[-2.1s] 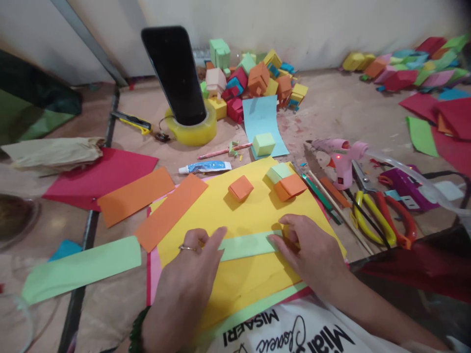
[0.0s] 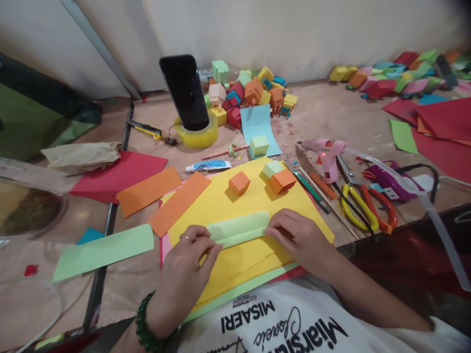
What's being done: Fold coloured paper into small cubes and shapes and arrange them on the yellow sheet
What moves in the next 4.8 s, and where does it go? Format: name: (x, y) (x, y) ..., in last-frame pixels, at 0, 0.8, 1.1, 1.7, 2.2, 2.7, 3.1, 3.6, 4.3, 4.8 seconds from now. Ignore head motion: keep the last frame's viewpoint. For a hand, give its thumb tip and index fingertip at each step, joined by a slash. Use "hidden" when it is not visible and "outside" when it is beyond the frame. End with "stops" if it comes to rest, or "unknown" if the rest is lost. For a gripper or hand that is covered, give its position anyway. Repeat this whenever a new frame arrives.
light green folded paper strip: (238, 229) (239, 228) (242, 228) (238, 232) (255, 267) (231, 297) (241, 242) (238, 242) (240, 239) (241, 238)
left hand: (215, 242)/(213, 254) (215, 237)/(211, 254) (216, 247)/(234, 233) (194, 256)/(207, 249) (218, 251)/(227, 254) (252, 275)/(242, 283) (234, 253)/(234, 234) (221, 252)/(226, 237) (214, 244)/(214, 255) (215, 241)/(213, 254)
right hand: (269, 227)/(273, 235) (269, 225)/(276, 236) (263, 235)/(252, 238) (284, 237)/(269, 244) (272, 258)/(260, 246) (282, 284)/(259, 288) (259, 240)/(250, 236) (269, 244)/(257, 246) (268, 233)/(271, 242) (269, 230)/(271, 240)

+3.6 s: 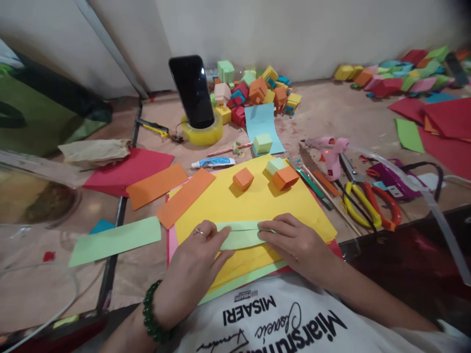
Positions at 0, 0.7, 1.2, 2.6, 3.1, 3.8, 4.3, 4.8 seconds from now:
light green folded paper strip: (241, 234) (243, 232) (244, 231) (250, 232) (248, 228) (245, 234) (237, 217) (239, 232)
left hand: (225, 244)/(229, 231) (218, 236)/(218, 247) (219, 233)/(217, 246) (220, 249)/(230, 240) (223, 228)/(221, 235) (236, 237)/(235, 213) (248, 230)/(243, 227) (214, 249)/(230, 224)
right hand: (271, 237)/(260, 239) (271, 227)/(273, 235) (272, 224)/(274, 233) (279, 238)/(272, 240) (273, 221)/(270, 219) (279, 228)/(278, 237) (253, 189)/(256, 170) (246, 203)/(254, 175)

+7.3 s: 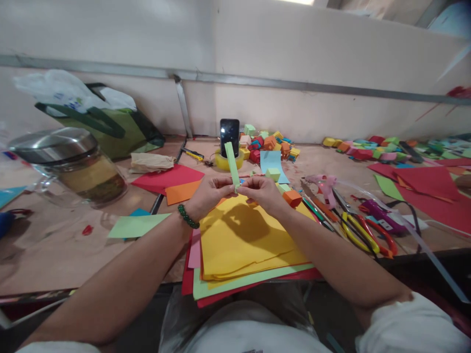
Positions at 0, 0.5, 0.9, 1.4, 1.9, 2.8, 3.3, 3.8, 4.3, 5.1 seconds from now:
light green folded paper strip: (233, 166) (234, 167) (250, 166) (255, 175) (256, 175) (235, 203) (234, 209) (238, 163) (250, 181) (249, 203)
left hand: (243, 190)/(241, 190) (245, 186)/(240, 185) (247, 190)/(239, 197) (244, 198)/(246, 203) (247, 200)/(248, 208) (241, 187)/(242, 199) (251, 190)/(251, 202) (224, 164)/(230, 157) (238, 195)/(238, 203) (241, 186)/(243, 198)
right hand: (234, 190)/(242, 190) (237, 188)/(244, 195) (242, 185)/(242, 187) (239, 192)/(243, 196) (240, 190)/(243, 195) (245, 190)/(239, 191) (242, 184)/(248, 191) (253, 169)/(255, 177) (237, 191)/(241, 193) (245, 198)/(233, 195)

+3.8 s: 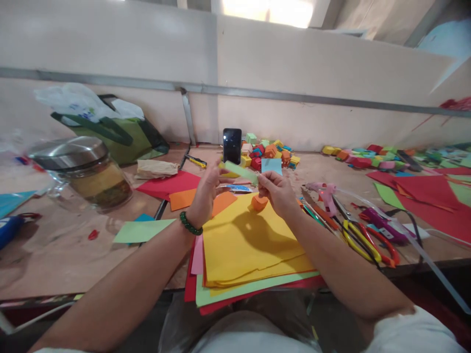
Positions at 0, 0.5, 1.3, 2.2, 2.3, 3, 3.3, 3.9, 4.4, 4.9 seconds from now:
light green folded paper strip: (241, 172) (252, 189) (252, 210) (245, 195) (245, 195) (233, 180) (251, 196) (255, 196) (256, 195) (256, 192)
left hand: (229, 172)/(234, 166) (241, 201)/(241, 210) (244, 193)/(246, 205) (241, 200)/(247, 206) (242, 200)/(246, 208) (242, 191)/(244, 202) (240, 199)/(248, 202) (238, 206)/(244, 174) (239, 202)/(242, 214) (240, 200)/(243, 211)
right hand: (255, 177)/(258, 184) (240, 198)/(244, 200) (248, 205)/(236, 202) (247, 195)/(247, 198) (246, 194)/(249, 198) (243, 191)/(244, 195) (243, 198)/(243, 198) (242, 200)/(244, 200) (242, 197)/(243, 200) (246, 195)/(245, 197)

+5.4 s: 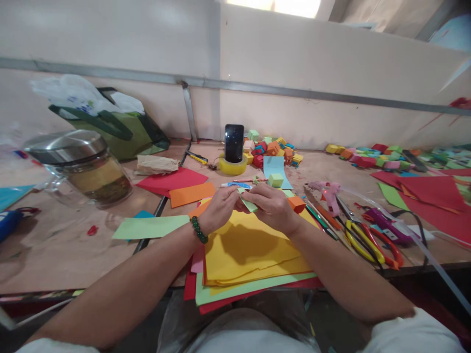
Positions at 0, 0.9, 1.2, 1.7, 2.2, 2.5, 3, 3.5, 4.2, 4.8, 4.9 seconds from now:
light green folded paper strip: (248, 202) (248, 187) (248, 182) (248, 187) (255, 193) (247, 199) (244, 195) (246, 203) (240, 181) (251, 189) (251, 188)
left hand: (243, 193)/(246, 202) (251, 199)/(249, 212) (240, 176)/(249, 179) (239, 199)/(240, 207) (240, 200)/(235, 211) (238, 195)/(235, 211) (241, 192)/(241, 204) (243, 193)/(248, 205) (242, 189)/(247, 196) (252, 195)/(249, 207) (251, 194)/(249, 206)
right hand: (251, 200)/(238, 201) (245, 194)/(249, 200) (258, 176)/(260, 184) (243, 195)/(248, 192) (250, 197)/(250, 197) (253, 199)/(244, 204) (253, 200)/(242, 196) (248, 189)/(255, 196) (241, 198)/(251, 203) (247, 192)/(252, 195) (247, 191)/(252, 195)

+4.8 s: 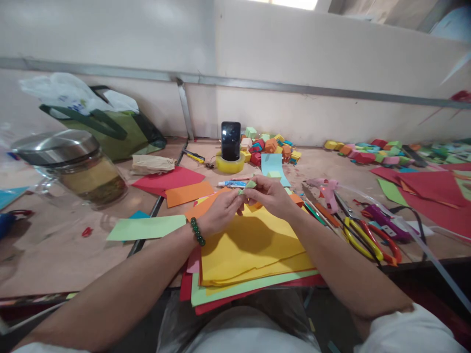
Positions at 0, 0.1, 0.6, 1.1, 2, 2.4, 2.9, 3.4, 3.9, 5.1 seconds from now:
light green folded paper strip: (247, 187) (247, 187) (247, 189) (246, 193) (239, 192) (242, 199) (245, 191) (241, 192) (242, 191) hidden
left hand: (248, 194)/(246, 206) (247, 193)/(245, 205) (243, 197)/(245, 208) (241, 196)/(242, 208) (237, 195)/(240, 203) (239, 202)/(240, 206) (249, 198)/(249, 198) (239, 198)/(240, 205) (239, 196)/(237, 205) (244, 199)/(248, 203)
right hand: (242, 191)/(248, 194) (242, 190)/(248, 194) (240, 193)/(246, 197) (245, 192)/(243, 196) (245, 196)/(238, 195) (244, 192)/(247, 199) (247, 183)/(251, 190) (239, 194)/(242, 191) (244, 191)/(244, 195) (244, 192)/(245, 196)

